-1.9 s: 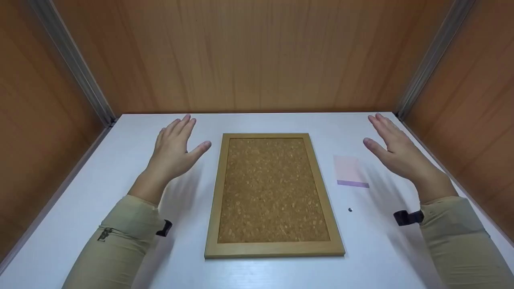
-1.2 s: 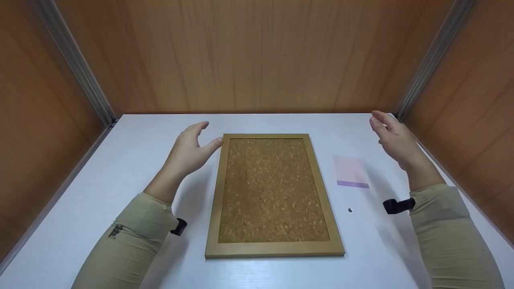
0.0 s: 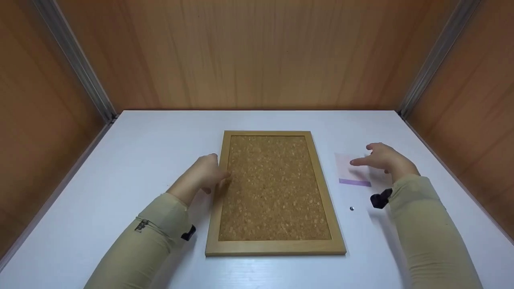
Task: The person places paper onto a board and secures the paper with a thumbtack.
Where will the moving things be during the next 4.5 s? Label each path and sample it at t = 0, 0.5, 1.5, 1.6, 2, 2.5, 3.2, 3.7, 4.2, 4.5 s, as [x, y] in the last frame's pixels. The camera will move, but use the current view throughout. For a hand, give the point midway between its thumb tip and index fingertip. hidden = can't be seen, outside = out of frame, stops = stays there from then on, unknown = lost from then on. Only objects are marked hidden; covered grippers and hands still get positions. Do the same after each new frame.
pink note paper with purple stripe: [352, 169] [352, 169] [353, 168] [352, 168] [352, 167] [354, 167] [358, 162] [361, 151] [350, 143] [337, 147]
left hand: [220, 167] [220, 181] stops
right hand: [355, 155] [352, 164] [353, 164] [352, 163] [352, 160] [355, 159] [364, 152] [368, 143] [358, 136] [345, 139]

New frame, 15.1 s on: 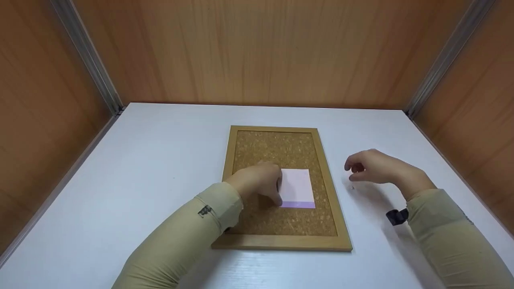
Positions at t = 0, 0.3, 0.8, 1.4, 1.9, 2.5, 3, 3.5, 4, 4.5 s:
small metal thumbtack: [353, 187] [353, 187] [353, 187] [353, 187] [352, 188] [351, 187] [344, 169] [339, 155] stops
right hand: [346, 176] [349, 169] [354, 177] [349, 187] [349, 189] [350, 188] [342, 171] [338, 157] stops

